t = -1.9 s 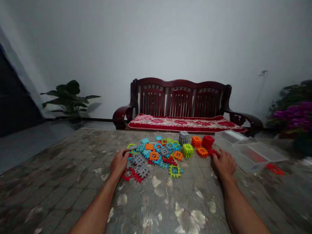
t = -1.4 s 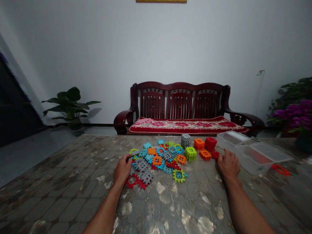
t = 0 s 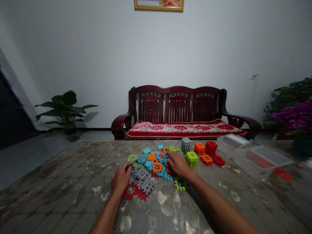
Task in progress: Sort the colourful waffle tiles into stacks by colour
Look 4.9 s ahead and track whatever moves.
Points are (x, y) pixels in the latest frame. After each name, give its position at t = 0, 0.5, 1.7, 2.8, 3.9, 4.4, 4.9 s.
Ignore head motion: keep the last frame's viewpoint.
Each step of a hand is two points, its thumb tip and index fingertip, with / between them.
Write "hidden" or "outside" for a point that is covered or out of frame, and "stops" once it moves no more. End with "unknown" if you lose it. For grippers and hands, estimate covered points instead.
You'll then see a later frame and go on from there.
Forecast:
red waffle tile: (163, 151) (163, 151) (164, 154) (164, 146) (173, 148) (219, 156) (219, 158)
right hand: (168, 159)/(165, 153) (168, 154)/(168, 157) (164, 153)/(164, 149) (166, 146)/(164, 144) (175, 152)/(176, 146) (220, 158)/(223, 156) (217, 161)/(224, 155)

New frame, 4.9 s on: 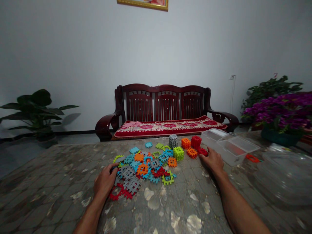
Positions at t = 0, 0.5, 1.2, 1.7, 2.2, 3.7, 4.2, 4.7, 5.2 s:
red waffle tile: hidden hidden hidden hidden hidden (140, 165) (152, 160) (152, 160) (148, 160)
left hand: (115, 168)/(118, 164) (115, 168)/(118, 164) (115, 168)/(119, 163) (116, 169)/(120, 164) (117, 168)/(121, 164) (117, 169)/(121, 165) (117, 169)/(121, 165) (117, 169)/(121, 165) (128, 167)/(131, 163)
right hand: (201, 153)/(207, 148) (200, 154)/(206, 149) (153, 188)/(151, 164) (152, 162)/(151, 159) (149, 165)/(147, 155) (141, 168)/(143, 171) (158, 156)/(156, 153) (153, 165)/(151, 157) (149, 159)/(147, 153)

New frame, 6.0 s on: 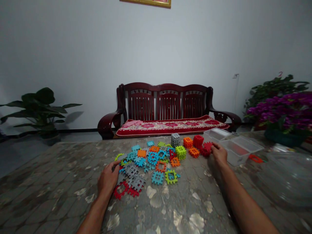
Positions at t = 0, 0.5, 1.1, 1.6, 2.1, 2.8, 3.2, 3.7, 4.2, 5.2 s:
lime green square frame tile: (171, 177) (171, 177) (171, 177) (171, 177) (171, 177) (171, 177) (171, 177) (173, 185) (159, 188) (158, 189)
orange frame tile: (161, 166) (161, 166) (161, 166) (161, 166) (161, 166) (161, 166) (161, 166) (157, 172) (152, 173) (150, 174)
right hand: (210, 145)/(209, 142) (210, 148)/(209, 147) (202, 149)/(208, 145) (195, 150)/(191, 144) (157, 156)/(158, 151) unknown

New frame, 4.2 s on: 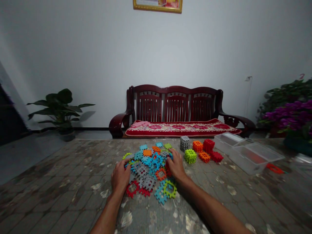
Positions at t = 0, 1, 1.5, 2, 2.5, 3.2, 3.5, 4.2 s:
lime green frame tile: hidden (176, 144) (189, 149) stops
right hand: (170, 157)/(167, 150) (182, 149)/(177, 149) (196, 154)/(191, 152) (193, 155)/(191, 154) (184, 155)/(179, 153) (170, 150)/(168, 152) (167, 152)/(165, 154) (160, 164)/(157, 159)

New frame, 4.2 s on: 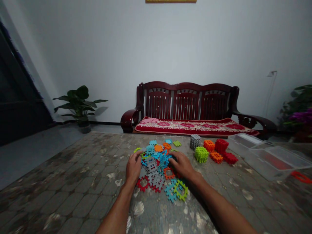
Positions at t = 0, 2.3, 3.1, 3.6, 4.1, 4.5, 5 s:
lime green frame tile: (137, 150) hidden (168, 152) (170, 155) (203, 148) stops
right hand: (170, 160)/(167, 155) (183, 159)/(178, 158) (175, 160)/(172, 152) (176, 158)/(174, 157) (206, 151)/(204, 150) (204, 152)/(202, 152) (188, 153)/(184, 150)

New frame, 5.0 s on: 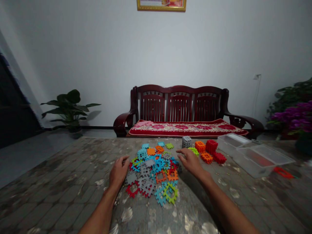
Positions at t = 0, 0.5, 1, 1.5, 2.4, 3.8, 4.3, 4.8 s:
left hand: (127, 160)/(128, 157) (138, 167)/(139, 161) (142, 149)/(143, 146) (149, 148)/(149, 145) (142, 148)/(141, 147) (131, 151)/(132, 150) (139, 149)/(137, 151) (140, 150)/(138, 150)
right hand: (179, 155)/(176, 152) (163, 162)/(162, 160) (171, 160)/(169, 157) (170, 160)/(168, 159) stops

